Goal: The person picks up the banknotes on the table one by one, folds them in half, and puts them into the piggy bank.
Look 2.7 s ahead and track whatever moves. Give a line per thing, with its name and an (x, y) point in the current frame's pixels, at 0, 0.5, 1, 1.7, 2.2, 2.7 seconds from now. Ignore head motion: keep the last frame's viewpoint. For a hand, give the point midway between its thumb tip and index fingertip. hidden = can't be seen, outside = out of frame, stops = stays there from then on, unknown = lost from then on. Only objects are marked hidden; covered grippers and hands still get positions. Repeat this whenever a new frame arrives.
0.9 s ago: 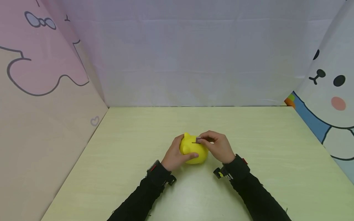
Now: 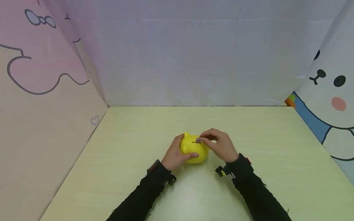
right hand: (200, 139) (199, 140) (197, 143) stops

